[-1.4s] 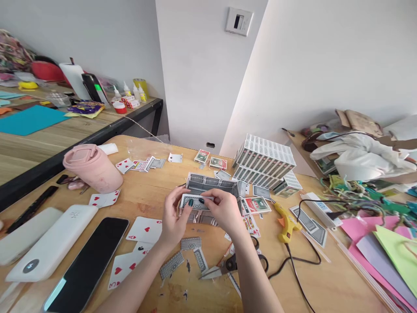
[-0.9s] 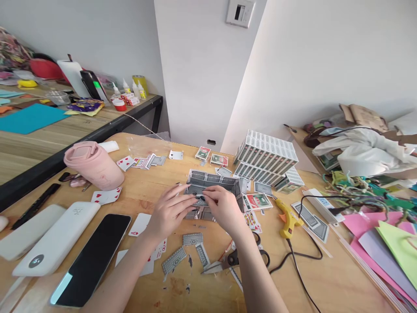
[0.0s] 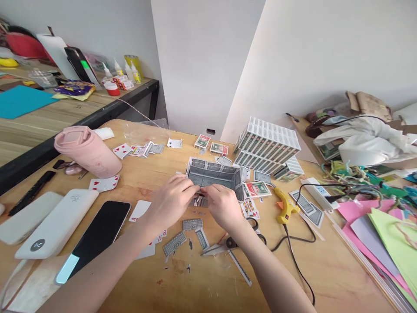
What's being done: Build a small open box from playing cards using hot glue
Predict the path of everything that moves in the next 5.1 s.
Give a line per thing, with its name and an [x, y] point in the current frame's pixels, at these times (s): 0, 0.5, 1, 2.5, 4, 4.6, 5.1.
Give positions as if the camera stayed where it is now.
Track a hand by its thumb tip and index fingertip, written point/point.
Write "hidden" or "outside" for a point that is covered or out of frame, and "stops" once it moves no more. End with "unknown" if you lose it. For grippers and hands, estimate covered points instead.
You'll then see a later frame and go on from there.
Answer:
hearts playing card with grey back: [146, 249] [146, 249] [146, 249] [210, 216] [245, 183] stops
left hand: [194, 191]/[198, 193] [193, 188]/[194, 199] [197, 189]/[196, 199] [206, 215]/[211, 217] [219, 191]/[225, 195] [220, 190]/[227, 198] [215, 193]/[229, 202]
right hand: [210, 193]/[202, 195] [210, 195]/[201, 199] [212, 192]/[207, 196] [205, 236]/[204, 230] [245, 186]/[245, 187] stops

